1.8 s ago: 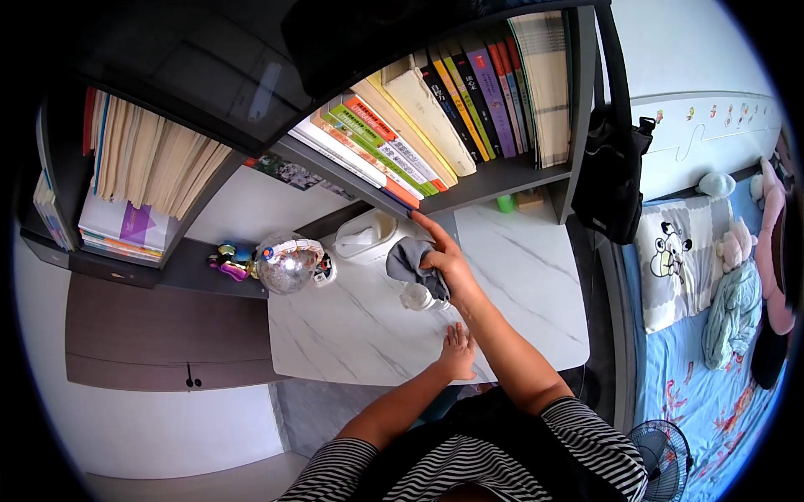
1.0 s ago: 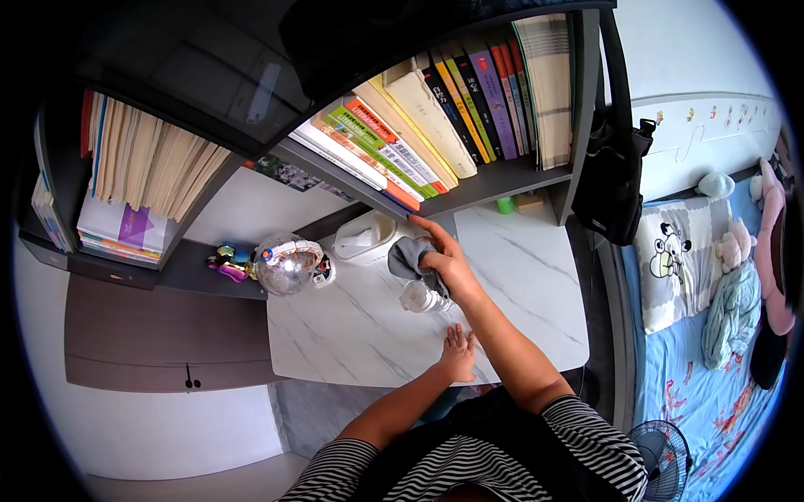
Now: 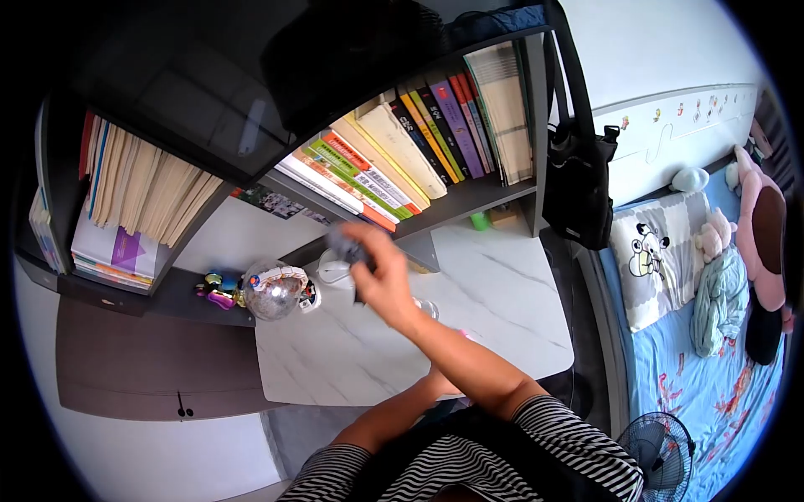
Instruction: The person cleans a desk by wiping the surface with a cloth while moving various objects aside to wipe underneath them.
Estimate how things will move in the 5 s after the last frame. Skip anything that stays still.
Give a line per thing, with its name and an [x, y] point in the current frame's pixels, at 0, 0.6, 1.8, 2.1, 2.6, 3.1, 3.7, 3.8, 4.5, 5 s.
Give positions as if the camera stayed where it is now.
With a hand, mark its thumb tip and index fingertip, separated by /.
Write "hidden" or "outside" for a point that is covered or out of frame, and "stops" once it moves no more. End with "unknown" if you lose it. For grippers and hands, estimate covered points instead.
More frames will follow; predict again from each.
gray cleaning cloth: [350, 251] [478, 306] [480, 309] [481, 316] [482, 324] [498, 323] [485, 299] [474, 311] [462, 355] [407, 372]
small pink and white tube: [467, 335] [467, 335] [467, 335] [467, 335] [467, 335] [467, 335] [443, 353] [439, 355] [411, 374] [388, 388]
left hand: [480, 377]/[476, 345] [462, 386]/[453, 346] [411, 251]/[374, 220] [409, 205]/[419, 191] [495, 203]/[508, 193] [482, 197]/[501, 211] [467, 355]/[473, 345] [461, 359]/[464, 353] [403, 371]/[414, 366] [383, 385]/[388, 385]
right hand: [355, 265]/[348, 230] [482, 309]/[478, 293] [484, 311]/[478, 296] [485, 317]/[478, 303] [487, 325]/[480, 310] [504, 323]/[498, 307] [489, 315]/[482, 296] [482, 327]/[471, 309] [461, 372]/[461, 351] [412, 390]/[405, 373]

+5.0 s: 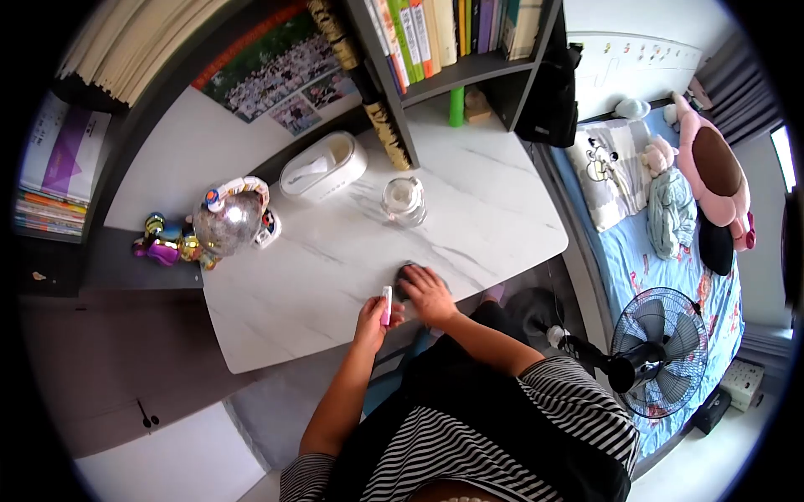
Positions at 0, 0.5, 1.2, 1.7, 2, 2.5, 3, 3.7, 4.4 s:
gray cleaning cloth: [406, 279] [512, 221] [514, 222] [514, 222] [513, 221] [510, 223] [509, 221] [451, 227] [432, 132]
small pink and white tube: [386, 305] [454, 213] [487, 64] [486, 63] [490, 61] [482, 60] stops
clear bottle with white lid: [403, 201] [403, 201] [403, 201] [403, 201] [403, 201] [403, 201] [405, 202] [388, 211] [380, 219]
left hand: [383, 298]/[387, 297] [458, 210]/[456, 210] [491, 64]/[489, 56] [492, 66]/[489, 54] [494, 66]/[496, 51] [404, 163]/[397, 147] [425, 212]/[388, 173] [395, 216]/[377, 183] [385, 221]/[369, 190]
right hand: [415, 299]/[403, 280] [508, 240]/[513, 217] [508, 241]/[513, 218] [507, 240]/[512, 218] [507, 240]/[512, 217] [507, 241]/[512, 217] [507, 239]/[510, 216] [451, 245]/[449, 221] [434, 140]/[432, 126]

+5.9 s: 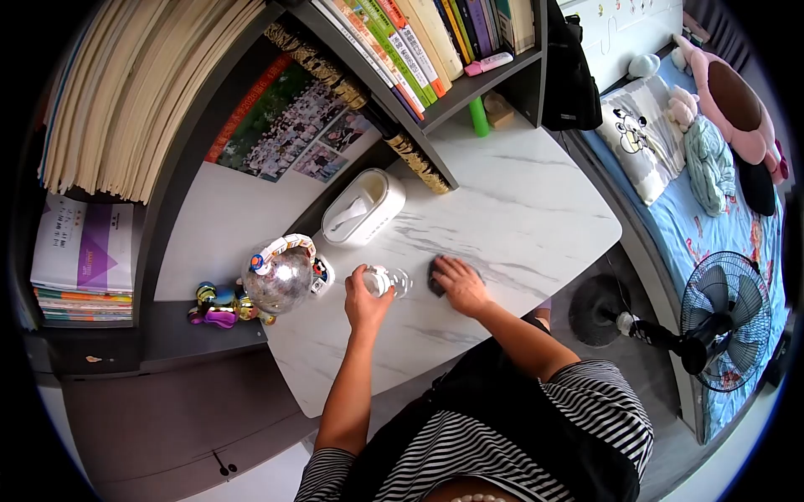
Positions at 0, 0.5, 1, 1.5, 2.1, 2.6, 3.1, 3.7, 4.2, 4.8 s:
gray cleaning cloth: [440, 275] [460, 196] [455, 196] [456, 186] [456, 240] [545, 77] [527, 148] [487, 213] [517, 230] [481, 289]
right hand: [450, 286]/[436, 272] [463, 199]/[455, 187] [460, 206]/[455, 190] [458, 192]/[455, 179] [468, 246]/[456, 237] [516, 93]/[510, 87] [536, 152]/[521, 148] [494, 226]/[486, 210] [519, 246]/[516, 225] [491, 308]/[479, 292]

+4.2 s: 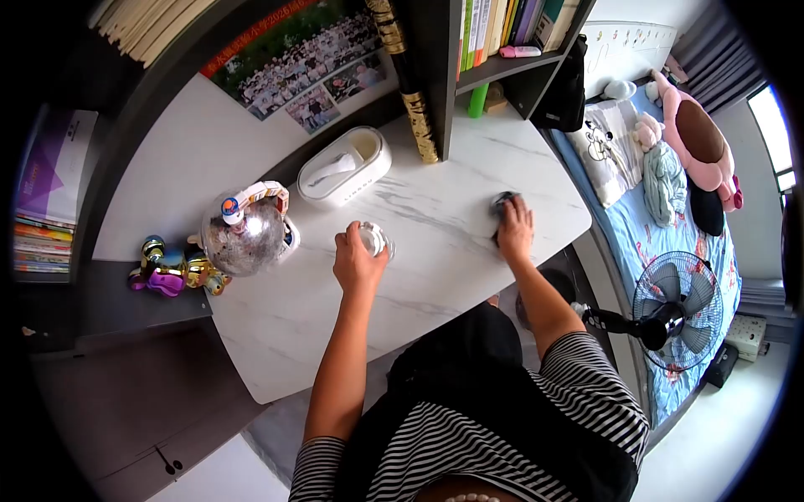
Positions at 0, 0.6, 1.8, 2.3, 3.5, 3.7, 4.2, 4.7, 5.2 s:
gray cleaning cloth: [504, 207] [469, 260] [546, 185] [535, 123] [583, 208] [588, 215] [560, 247] [487, 295] [396, 353]
clear bottle with white lid: [374, 241] [375, 244] [513, 158] [511, 153] stops
left hand: [381, 248]/[356, 224] [385, 248]/[359, 222] [524, 165]/[518, 131] [524, 160]/[515, 125] [522, 159]/[515, 124] [521, 160]/[509, 119] [515, 161]/[497, 123] [424, 335]/[420, 314] [370, 360]/[366, 345]
right hand: [503, 222]/[504, 202] [476, 279]/[467, 262] [547, 198]/[546, 181] [536, 133]/[540, 123] [584, 214]/[588, 209] [588, 221]/[593, 219] [559, 249]/[564, 253] [487, 295]/[491, 300] [392, 343]/[400, 347]

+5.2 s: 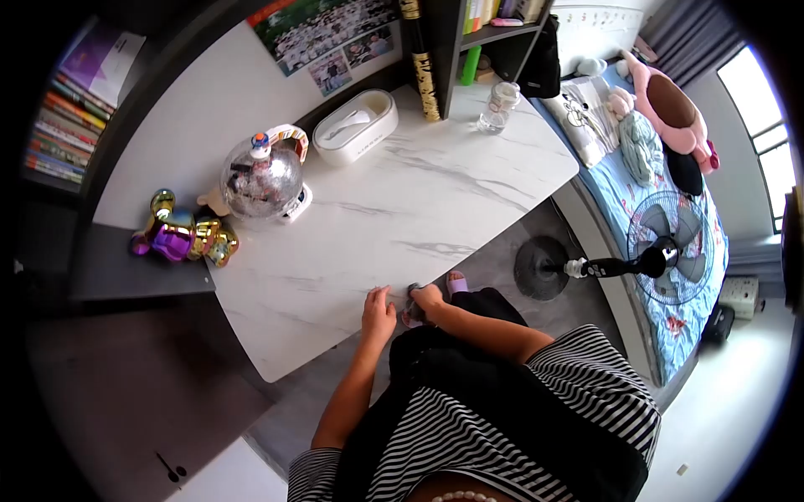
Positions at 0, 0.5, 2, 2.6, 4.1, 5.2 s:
gray cleaning cloth: [413, 302] [472, 210] [471, 181] [377, 260] [412, 132] [422, 128]
white oval tissue box: [356, 127] [356, 127] [356, 127] [356, 127] [358, 127] [350, 153]
left hand: [391, 303]/[387, 287] [412, 293]/[405, 277] [404, 283]/[398, 271] [391, 291]/[381, 277] [366, 144]/[346, 107] [365, 171]/[335, 137]
right hand: [409, 291]/[416, 296] [478, 197]/[473, 193] [474, 184]/[472, 165] [390, 266]/[376, 257] [418, 146]/[413, 134] [422, 151]/[422, 133]

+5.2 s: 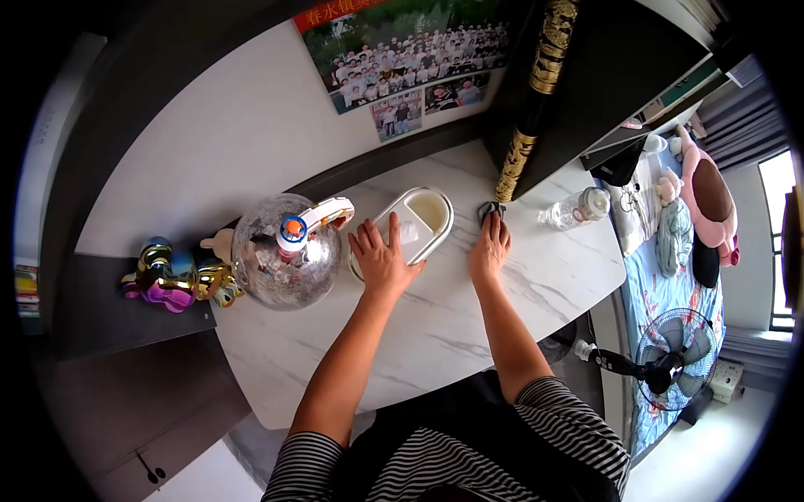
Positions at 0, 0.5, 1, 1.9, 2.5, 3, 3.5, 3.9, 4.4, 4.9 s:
gray cleaning cloth: [490, 211] [493, 209] [498, 217] [497, 198] [495, 186] [488, 186] [480, 187] [473, 188] [474, 210] [472, 223]
white oval tissue box: [403, 233] [419, 230] stops
long black and gold tube: [534, 110] [534, 110] [527, 115] [492, 111] [498, 113] [495, 109] [495, 112] [497, 108] [498, 106] [506, 105]
left hand: [418, 261]/[391, 213] [506, 191]/[487, 152] [530, 156]/[514, 137] [488, 156]/[473, 134] [491, 157]/[478, 134] [488, 153]/[475, 134] [487, 158]/[474, 135] [491, 152]/[477, 133] [494, 147]/[478, 125] [502, 145]/[488, 123]
right hand: [484, 240]/[488, 217] [484, 234]/[491, 208] [501, 247]/[498, 224] [464, 176]/[471, 151] [485, 209]/[493, 187] [470, 176]/[465, 151] [443, 192]/[436, 178] [475, 218]/[468, 197] [483, 241]/[475, 221] [485, 253]/[474, 236]

